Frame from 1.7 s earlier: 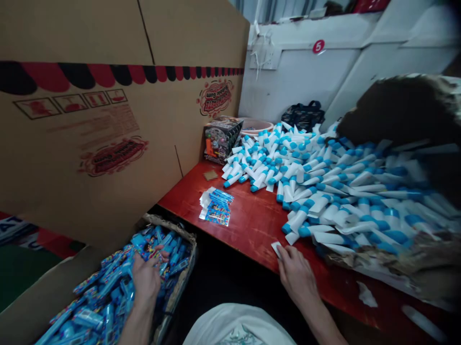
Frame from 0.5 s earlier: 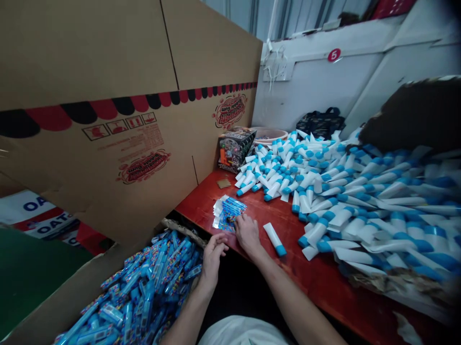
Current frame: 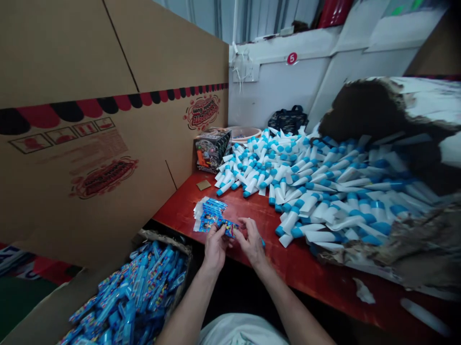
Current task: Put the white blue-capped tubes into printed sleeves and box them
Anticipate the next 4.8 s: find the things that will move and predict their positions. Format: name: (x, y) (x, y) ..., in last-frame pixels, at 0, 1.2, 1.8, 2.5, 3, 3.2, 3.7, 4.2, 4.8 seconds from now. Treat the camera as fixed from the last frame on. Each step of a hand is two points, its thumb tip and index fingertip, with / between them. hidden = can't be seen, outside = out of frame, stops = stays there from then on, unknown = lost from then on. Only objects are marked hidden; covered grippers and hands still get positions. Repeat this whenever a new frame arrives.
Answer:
white tube with blue cap: (252, 232) (252, 232) (255, 235) (237, 248) (237, 248) (237, 248) (237, 244) (235, 246) (230, 237)
blue printed sleeve: (227, 227) (233, 237) (221, 240) (222, 239) (220, 238) (220, 237) (220, 235) (221, 236) (224, 231)
left hand: (228, 225)/(224, 224) (232, 234)/(234, 234) (216, 227)/(217, 238) (215, 227)/(216, 228) (212, 227)/(214, 227) (212, 226)/(213, 225) (211, 225)/(214, 225) (213, 225)/(217, 225) (221, 228)/(232, 227)
right hand: (234, 229)/(236, 223) (236, 236)/(241, 244) (262, 235)/(248, 227) (242, 253)/(238, 253) (250, 257)/(241, 245) (249, 256)/(241, 243) (248, 254)/(241, 242) (241, 254)/(237, 245) (235, 243)/(232, 244)

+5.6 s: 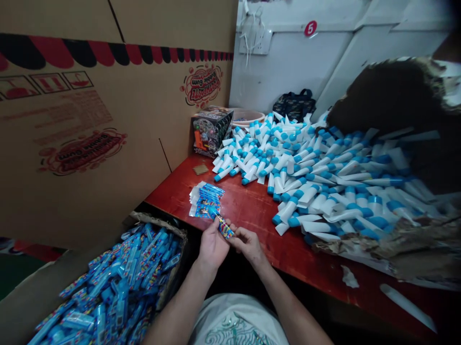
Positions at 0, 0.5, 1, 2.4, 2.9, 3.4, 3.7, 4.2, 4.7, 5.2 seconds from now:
white tube with blue cap: (225, 229) (142, 237) hidden hidden hidden hidden hidden hidden hidden hidden
blue printed sleeve: (225, 229) (142, 238) hidden hidden hidden hidden hidden hidden hidden hidden
white tube with blue cap: (287, 225) (287, 225) (287, 225) (287, 225) (287, 225) (278, 207) (250, 211) (248, 226) (244, 228) (241, 232)
blue printed sleeve: (207, 212) (207, 212) (205, 212) (241, 216) (246, 224) (233, 214) (224, 216) stops
left hand: (220, 216)/(223, 217) (155, 240)/(147, 233) (193, 231)/(195, 226) (240, 211)/(238, 208) (248, 213)/(245, 215) (232, 208)/(230, 208) (219, 207)/(220, 208) (223, 207)/(224, 211) (224, 207)/(226, 210) (220, 206)/(227, 208)
right hand: (228, 238)/(234, 243) (210, 214)/(211, 213) (214, 208)/(215, 210) (247, 220)/(247, 212) (254, 218)/(254, 231) (276, 210)/(270, 204) (256, 216)/(251, 209) (258, 239)/(246, 228) (255, 242)/(244, 230) (250, 244)/(242, 233)

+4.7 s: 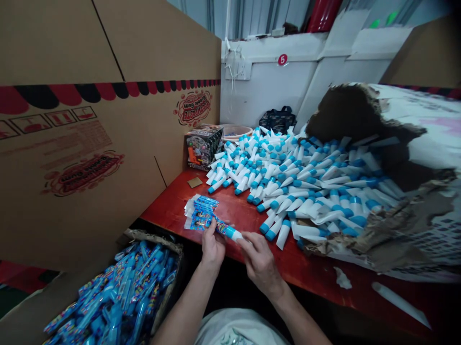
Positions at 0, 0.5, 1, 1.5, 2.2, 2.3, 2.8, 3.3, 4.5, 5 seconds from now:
white tube with blue cap: (237, 237) (234, 241) (237, 239) (239, 238) (243, 237) (241, 236) (240, 237) (240, 235) (226, 237) (174, 241)
blue printed sleeve: (220, 226) (219, 228) (221, 227) (222, 225) (224, 227) (222, 226) (224, 226) (225, 219) (226, 236) (173, 240)
left hand: (217, 217)/(219, 220) (214, 216)/(220, 218) (216, 219)/(220, 220) (219, 221)/(223, 220) (220, 220)/(223, 219) (221, 220)/(224, 219) (221, 219)/(225, 218) (227, 220)/(234, 220) (220, 222)/(223, 219) (179, 237)/(176, 233)
right hand: (247, 249)/(236, 238) (243, 251)/(234, 241) (245, 248)/(238, 239) (246, 246)/(242, 237) (249, 244)/(247, 236) (249, 245)/(246, 236) (249, 247)/(244, 237) (248, 246)/(241, 235) (231, 248)/(234, 253) (214, 233)/(213, 236)

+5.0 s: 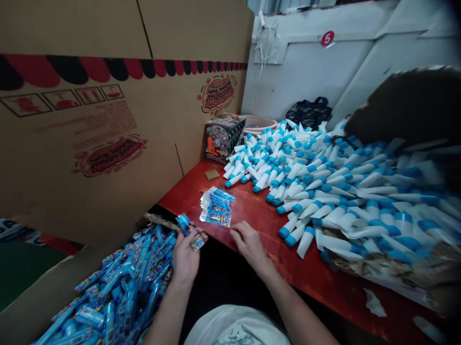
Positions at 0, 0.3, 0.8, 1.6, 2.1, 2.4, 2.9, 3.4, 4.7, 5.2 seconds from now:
white tube with blue cap: (289, 227) (289, 227) (289, 227) (289, 227) (289, 227) (289, 227) (289, 227) (289, 227) (260, 231) (264, 234)
blue printed sleeve: (218, 218) (218, 218) (228, 219) (246, 217) (252, 216) (256, 225) (263, 232) (260, 225) (242, 224) (249, 225)
left hand: (196, 230)/(193, 225) (151, 247)/(140, 240) (217, 239)/(217, 232) (256, 243)/(255, 237) (247, 221)/(241, 214) (254, 215)/(248, 216) (257, 219)/(252, 217) (258, 224)/(258, 229) (238, 215)/(239, 219) (243, 216)/(241, 218)
right hand: (232, 230)/(229, 233) (223, 218)/(222, 218) (239, 219)/(238, 221) (250, 211)/(251, 210) (256, 211)/(256, 214) (256, 221)/(255, 217) (259, 224)/(259, 230) (262, 226)/(262, 230) (263, 237)/(258, 225) (267, 241)/(262, 224)

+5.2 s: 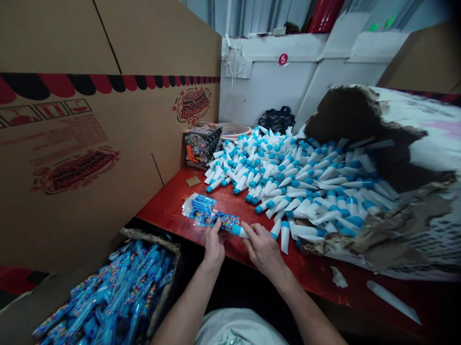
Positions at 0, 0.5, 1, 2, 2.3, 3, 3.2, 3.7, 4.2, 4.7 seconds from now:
white tube with blue cap: (243, 232) (246, 231) (240, 229) (232, 233) (232, 237) (153, 240) hidden hidden hidden hidden
blue printed sleeve: (225, 223) (229, 222) (230, 223) (227, 228) (232, 237) (153, 241) hidden hidden hidden hidden
blue printed sleeve: hidden hidden hidden (232, 220) (232, 220) (223, 217) (223, 215) (231, 223) (245, 231) (240, 223)
blue printed sleeve: hidden hidden hidden hidden hidden hidden hidden (233, 222) (246, 229) (261, 219)
left hand: (222, 218)/(221, 220) (224, 215)/(223, 218) (230, 218)/(238, 219) (221, 216)/(225, 216) (227, 223)/(231, 223) (152, 242)/(161, 236) (142, 252)/(153, 246) (235, 220)/(234, 222) (243, 224)/(243, 226) (236, 206)/(227, 195)
right hand: (245, 237)/(241, 223) (247, 236)/(243, 222) (241, 235)/(237, 226) (235, 248)/(236, 249) (232, 245)/(232, 246) (231, 222)/(233, 220) (232, 217)/(233, 218) (240, 228)/(238, 225) (247, 227)/(245, 238) (262, 214)/(260, 219)

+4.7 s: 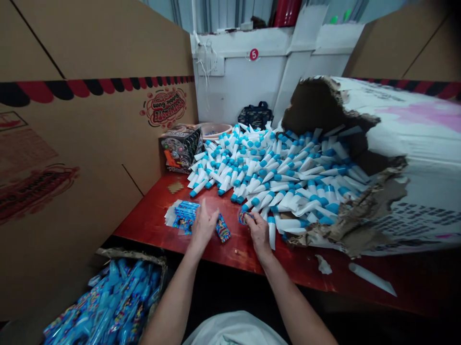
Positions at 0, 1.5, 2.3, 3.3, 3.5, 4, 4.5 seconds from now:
white tube with blue cap: (264, 216) (252, 229) (232, 234) (230, 241) (225, 234) (216, 242) (185, 243)
blue printed sleeve: (222, 228) (218, 232) (214, 230) (208, 224) (216, 227) (210, 236) (183, 243)
left hand: (218, 210)/(209, 199) (217, 224)/(218, 229) (213, 223)/(214, 226) (218, 228)/(227, 230) (226, 234)/(230, 236) (212, 228)/(215, 230) (190, 238)/(190, 236)
right hand: (246, 215)/(244, 219) (256, 233)/(248, 224) (236, 239)/(225, 224) (235, 242)/(233, 247) (231, 239)/(229, 244) (225, 255)/(228, 255) (240, 245)/(238, 245)

